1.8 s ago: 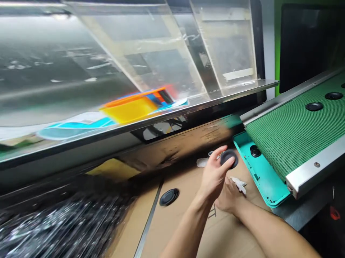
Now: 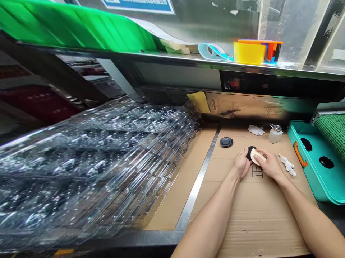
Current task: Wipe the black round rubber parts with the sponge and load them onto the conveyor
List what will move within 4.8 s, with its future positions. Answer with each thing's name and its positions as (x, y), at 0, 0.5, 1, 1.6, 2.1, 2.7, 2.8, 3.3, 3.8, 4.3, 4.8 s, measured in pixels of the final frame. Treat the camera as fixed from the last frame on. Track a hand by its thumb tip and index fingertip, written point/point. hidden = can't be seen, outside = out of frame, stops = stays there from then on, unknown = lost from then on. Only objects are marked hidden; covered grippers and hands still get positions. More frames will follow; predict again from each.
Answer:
cream half-round sponge: (256, 157) (257, 164) (258, 156) (257, 149) (257, 150) (261, 149) (266, 148) (255, 155) (257, 160) (259, 156) (261, 157)
left hand: (248, 146)/(254, 147) (247, 145)/(254, 148) (249, 147)/(254, 150) (253, 149)/(258, 151) (251, 149)/(255, 151) (248, 149)/(254, 150) (246, 149)/(254, 151) (250, 148)/(254, 151) (249, 147)/(254, 150) (251, 148)/(256, 152) (240, 145)/(248, 147)
right hand: (256, 156)/(255, 151) (259, 159)/(255, 158) (259, 153)/(257, 153) (259, 150)/(259, 147) (258, 152)/(259, 145) (261, 151)/(263, 145) (267, 148)/(268, 143) (253, 157)/(254, 148) (257, 157)/(255, 155) (262, 152)/(261, 150) (265, 152)/(265, 150)

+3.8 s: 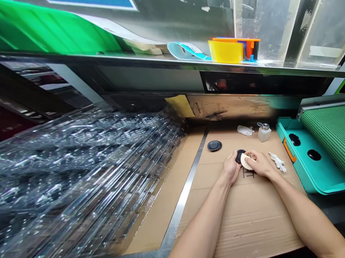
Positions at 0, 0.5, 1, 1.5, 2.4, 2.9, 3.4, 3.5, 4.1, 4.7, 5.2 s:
cream half-round sponge: (246, 161) (249, 156) (250, 158) (248, 154) stops
black round rubber part: (240, 156) (243, 160) (236, 157) (240, 154) (247, 164) (248, 165) (249, 167) (249, 166) (245, 163) (247, 163) (248, 164)
small white cloth: (278, 162) (278, 162) (278, 162) (262, 148) (250, 158) (252, 158) (254, 160) (254, 159) (252, 159) (247, 156) (247, 157)
left hand: (237, 148)/(243, 151) (240, 149)/(245, 153) (228, 147)/(236, 148) (235, 149)/(245, 149) (245, 151)/(250, 164) (248, 152)/(253, 166) (249, 153)/(253, 167) (248, 153)/(253, 167) (241, 152)/(250, 160) (242, 152)/(250, 161) (244, 153)/(251, 164)
right hand: (246, 158)/(244, 156) (251, 152)/(251, 150) (255, 151)/(255, 149) (262, 148)/(261, 151) (250, 156)/(251, 160) (253, 159)/(252, 162) (253, 159)/(253, 163) (253, 159)/(253, 163) (253, 156)/(253, 160) (249, 157)/(247, 159) (249, 157)/(249, 160)

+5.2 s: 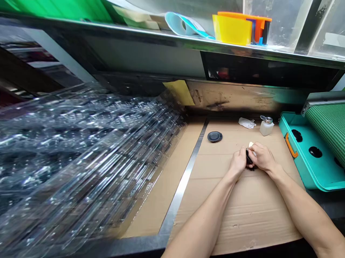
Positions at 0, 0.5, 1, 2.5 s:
black round rubber part: (249, 158) (248, 158) (241, 152) (247, 150)
small white cloth: (249, 150) (250, 152) (251, 148) (273, 144)
left hand: (245, 146)/(252, 157) (246, 147)/(252, 158) (237, 146)/(248, 149) (257, 154)/(240, 134)
right hand: (250, 151)/(249, 154) (251, 153)/(250, 156) (255, 147)/(255, 150) (270, 143)/(270, 143)

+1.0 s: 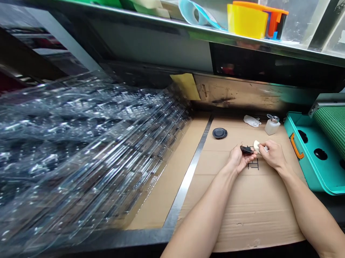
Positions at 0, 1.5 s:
black round rubber part: (246, 150) (254, 148)
small white cloth: (257, 146) (278, 144)
left hand: (243, 144)/(254, 147) (265, 153)/(248, 131)
right hand: (261, 146)/(261, 149) (275, 142)/(275, 143)

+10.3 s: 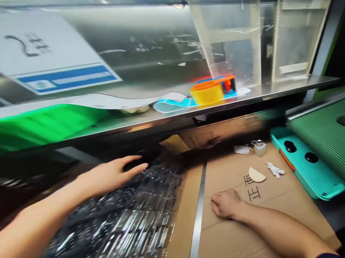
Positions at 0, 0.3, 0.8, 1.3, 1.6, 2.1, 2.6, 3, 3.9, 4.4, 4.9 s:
cream half-round sponge: (256, 175) (256, 175) (256, 171) (255, 168) (255, 165) (251, 170) (246, 160) (244, 168) (253, 175) (256, 175) (245, 170)
black round rubber part: (341, 120) (341, 120) (341, 120) (298, 141) (242, 174) (244, 173) (240, 174) (239, 177) (244, 174) (247, 177) (245, 183)
left hand: (157, 166)/(152, 160) (219, 202)/(225, 179) outside/(339, 115) (308, 135)/(297, 128) (236, 167)/(242, 165) (242, 172)/(244, 166) (237, 170)/(242, 167) (237, 170)/(242, 168) (240, 169)/(245, 165) (244, 171)/(249, 169) (243, 172)/(248, 171)
right hand: (215, 204)/(216, 204) (239, 182)/(241, 179) unknown

